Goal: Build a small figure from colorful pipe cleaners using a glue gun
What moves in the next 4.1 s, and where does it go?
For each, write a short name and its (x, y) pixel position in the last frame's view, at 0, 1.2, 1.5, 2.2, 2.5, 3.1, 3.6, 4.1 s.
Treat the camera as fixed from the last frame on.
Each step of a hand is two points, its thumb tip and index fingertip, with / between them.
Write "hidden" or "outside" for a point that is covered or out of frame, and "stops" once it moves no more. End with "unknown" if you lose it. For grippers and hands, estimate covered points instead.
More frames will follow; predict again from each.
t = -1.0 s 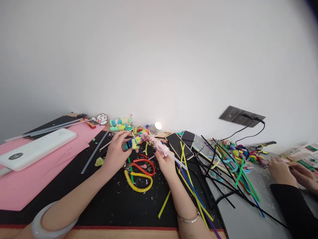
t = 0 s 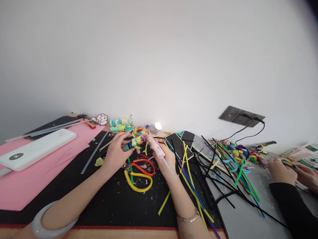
multicolored pipe cleaner figure: (135, 141) (139, 139) (139, 138) (140, 143) (142, 143) (139, 139) (139, 137) (143, 148)
pink glue gun: (156, 146) (164, 144) (168, 142) (164, 145) (161, 145) (163, 140) (157, 147) (161, 151)
left hand: (134, 146)/(132, 136) (136, 146)/(133, 136) (137, 145)/(137, 137) (139, 148)/(141, 144) (138, 148)/(140, 144) (137, 144)/(137, 135) (138, 145)/(134, 134) (146, 156)/(146, 140)
right hand: (155, 152)/(153, 145) (158, 148)/(157, 144) (163, 145)/(158, 147) (158, 148)/(156, 148) (157, 150)/(155, 145) (162, 148)/(163, 139) (163, 153)/(161, 142) (141, 159)/(143, 149)

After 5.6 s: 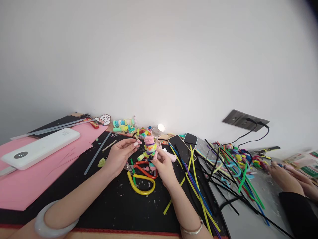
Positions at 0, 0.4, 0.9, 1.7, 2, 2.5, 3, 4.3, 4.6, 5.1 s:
multicolored pipe cleaner figure: (150, 147) (149, 148) (149, 148) (148, 149) (148, 149) (150, 148) (147, 150) (150, 147) (147, 143) (137, 132)
left hand: (138, 143)/(136, 141) (137, 143)/(135, 142) (139, 144)/(136, 143) (139, 145)/(136, 143) (138, 145)/(136, 144) (137, 142)/(137, 140) (139, 143)/(137, 153) (151, 167)/(155, 156) (148, 155)/(151, 149) (140, 144)/(140, 141)
right hand: (150, 157)/(149, 151) (150, 157)/(148, 150) (149, 158)/(148, 151) (149, 159)/(147, 154) (148, 159)/(147, 155) (151, 155)/(147, 152) (148, 159)/(146, 156) (151, 155)/(148, 152) (153, 154)/(151, 147) (149, 169)/(147, 169)

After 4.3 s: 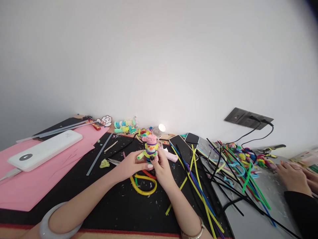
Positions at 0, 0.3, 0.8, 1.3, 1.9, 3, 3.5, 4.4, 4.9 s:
multicolored pipe cleaner figure: (151, 147) (148, 143) (137, 133) (145, 139) (152, 148) (155, 151) stops
small pink pipe cleaner piece: hidden hidden (151, 167) (162, 150) (166, 149) stops
left hand: (153, 167)/(156, 156) (149, 155)/(152, 149) (141, 144)/(141, 141) (145, 151)/(148, 147) (149, 159)/(153, 156) (149, 163)/(155, 158) (150, 165)/(157, 159) (149, 165)/(156, 156) (150, 166)/(157, 159)
right hand: (152, 155)/(149, 152) (154, 154)/(152, 148) (151, 169)/(149, 169) (163, 150)/(163, 149) (166, 148)/(167, 149) (169, 147)/(168, 150) (170, 146)/(169, 150) (170, 147)/(168, 153) (168, 147)/(167, 154)

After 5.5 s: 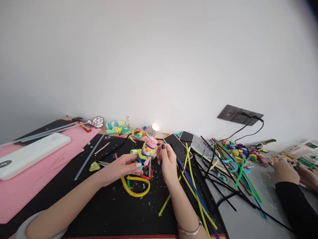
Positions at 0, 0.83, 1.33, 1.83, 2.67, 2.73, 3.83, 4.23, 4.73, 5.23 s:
multicolored pipe cleaner figure: (147, 151) (148, 153) (149, 153) (148, 153) (148, 153) (148, 153) (148, 153) (148, 153) (140, 141) (146, 148)
left hand: (142, 164)/(149, 157) (142, 165)/(150, 159) (142, 166)/(150, 160) (143, 166)/(150, 162) (141, 164)/(147, 162) (141, 165)/(147, 163) (144, 167)/(147, 168) (144, 167)/(147, 170) (140, 153)/(142, 147) (143, 161)/(147, 152)

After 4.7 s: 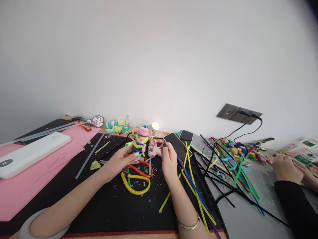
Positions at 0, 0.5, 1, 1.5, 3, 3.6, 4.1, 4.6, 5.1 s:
multicolored pipe cleaner figure: (140, 140) (146, 147) (149, 152) (149, 152) (131, 134) (134, 141) (130, 140) (132, 142) (133, 141)
pink glue gun: (155, 150) (155, 150) hidden hidden (155, 150) (167, 141) (164, 145) (161, 146) (161, 146)
left hand: (140, 152)/(142, 146) (143, 160)/(147, 151) (144, 166)/(148, 155) (144, 166)/(150, 157) (132, 145)/(131, 143) (136, 154)/(137, 149) (135, 151)/(135, 150) (138, 153)/(137, 151) (138, 153)/(137, 150)
right hand: (165, 145)/(161, 152) (162, 147)/(158, 153) (162, 147)/(158, 152) (161, 147)/(158, 155) (163, 158)/(161, 148) (165, 147)/(167, 140) (157, 149)/(158, 146) (156, 151)/(156, 153) (157, 151)/(156, 147)

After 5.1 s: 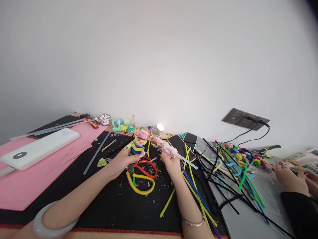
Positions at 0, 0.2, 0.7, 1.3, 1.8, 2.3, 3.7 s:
multicolored pipe cleaner figure: (140, 141) (140, 141) (140, 141) (141, 142) (141, 145) (140, 148) (141, 148)
left hand: (145, 153)/(143, 150) (144, 153)/(143, 150) (145, 153)/(143, 153) (145, 153)/(143, 152) (147, 154)/(145, 144) stops
right hand: (162, 152)/(162, 148) (163, 152)/(162, 151) (163, 153)/(162, 150) (164, 151)/(163, 147) (161, 153)/(160, 148) (157, 155)/(155, 151) (158, 156)/(155, 153)

